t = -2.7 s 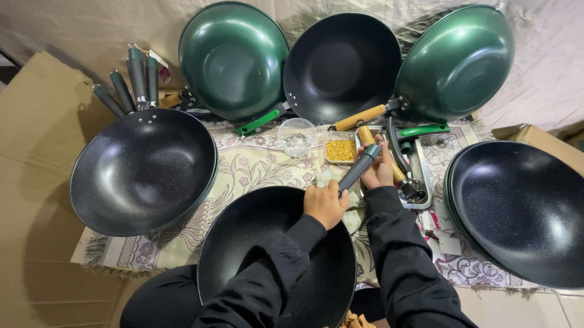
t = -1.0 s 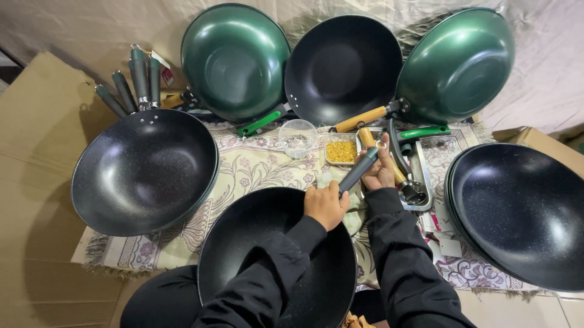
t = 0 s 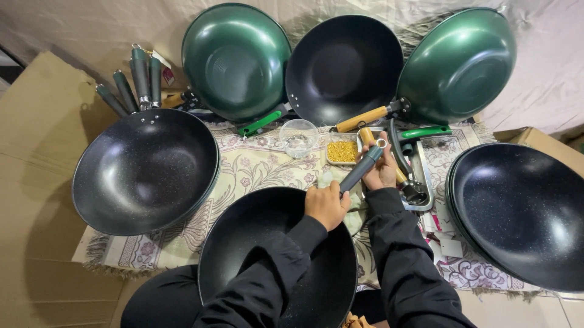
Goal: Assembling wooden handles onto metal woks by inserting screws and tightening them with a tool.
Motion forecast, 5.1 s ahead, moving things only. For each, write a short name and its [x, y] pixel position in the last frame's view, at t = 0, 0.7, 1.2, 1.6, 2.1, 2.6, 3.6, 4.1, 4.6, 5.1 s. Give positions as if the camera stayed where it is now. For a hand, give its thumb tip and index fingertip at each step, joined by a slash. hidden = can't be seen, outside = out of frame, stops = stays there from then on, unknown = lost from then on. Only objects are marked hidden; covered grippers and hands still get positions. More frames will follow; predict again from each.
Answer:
right hand: [390, 143]/[383, 133] [390, 143]/[380, 139] [390, 142]/[380, 135] [388, 143]/[378, 137] [386, 143]/[380, 138] [390, 143]/[381, 132] [389, 144]/[381, 140] [385, 144]/[384, 137] [382, 143]/[377, 147] [387, 143]/[376, 140]

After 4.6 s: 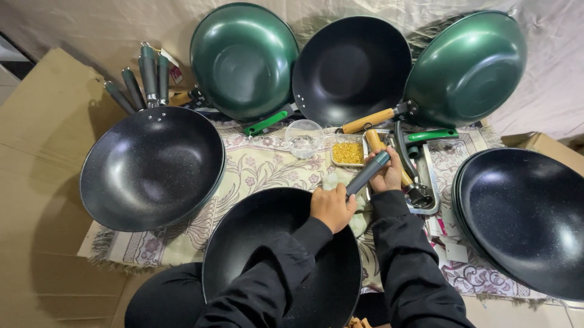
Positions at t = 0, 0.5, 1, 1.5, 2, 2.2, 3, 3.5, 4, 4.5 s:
right hand: [389, 145]/[384, 149] [394, 145]/[383, 142] [386, 146]/[382, 141] [399, 146]/[390, 132] [396, 143]/[389, 142] stops

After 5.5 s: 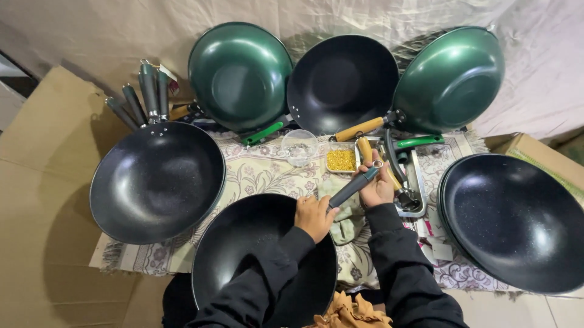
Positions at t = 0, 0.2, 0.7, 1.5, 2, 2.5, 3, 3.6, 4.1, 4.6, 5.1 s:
left hand: [338, 210]/[329, 198] [338, 210]/[329, 198] [337, 212]/[329, 200] [336, 212]/[325, 206] [336, 213]/[325, 207] [335, 215]/[323, 210] [335, 214]/[322, 210] [335, 214]/[321, 212] [335, 214]/[321, 213] [335, 216]/[322, 212] [335, 216]/[325, 205]
right hand: [388, 161]/[374, 150] [381, 160]/[373, 158] [385, 165]/[374, 153] [383, 166]/[371, 154] [376, 164]/[369, 160] [382, 165]/[371, 151] [373, 162]/[365, 158] [379, 168]/[365, 156] [377, 162]/[367, 164] [367, 159]/[375, 172] [381, 163]/[365, 155]

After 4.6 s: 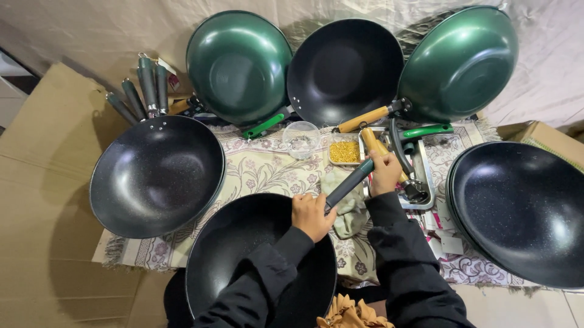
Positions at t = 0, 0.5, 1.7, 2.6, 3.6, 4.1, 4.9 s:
black metal wok: [261, 265] [261, 265] [262, 264] [260, 264] [260, 260] [262, 259] [274, 245]
dark gray handle with green cap: [349, 183] [350, 181] [351, 181] [349, 180] [347, 179] [347, 177] [369, 177]
left hand: [337, 208]/[324, 204] [338, 207]/[327, 197] [337, 208]/[326, 197] [336, 208]/[325, 198] [337, 207]/[325, 197] [337, 206]/[326, 196] [357, 204]/[346, 190]
right hand: [370, 148]/[379, 162] [386, 152]/[368, 144] [380, 145]/[360, 143] [371, 143]/[360, 155] [368, 148]/[355, 152] [368, 146]/[359, 152] [382, 129]/[383, 125]

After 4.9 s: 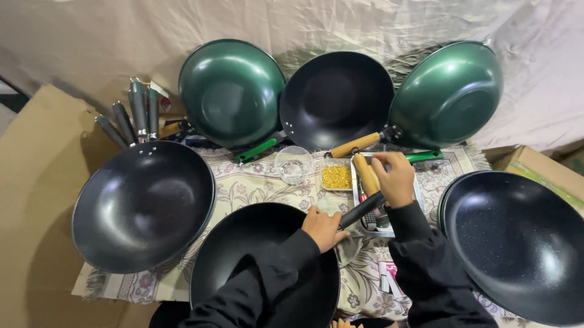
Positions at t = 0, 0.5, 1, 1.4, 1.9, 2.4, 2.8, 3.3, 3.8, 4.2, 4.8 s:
small gold pin: hidden hidden hidden [336, 159] [340, 158] [341, 156] [344, 161] [345, 163] [355, 158] [357, 159] [377, 184]
left hand: [349, 234]/[338, 218] [335, 185]/[334, 181] [332, 178]/[332, 175] [334, 164]/[334, 164] [348, 167]/[344, 159] [338, 159]/[336, 154] [350, 165]/[340, 163] [349, 168]/[345, 166] [348, 170]/[344, 167] [342, 163]/[340, 163] [367, 186]/[368, 184]
right hand: [373, 159]/[374, 155] [342, 176]/[339, 180] [338, 171]/[341, 173] [339, 164]/[338, 163] [344, 157]/[343, 157] [349, 152]/[348, 152] [342, 154]/[342, 155] [345, 157]/[339, 161] [358, 154]/[354, 159] [358, 156]/[356, 160] [380, 180]/[379, 184]

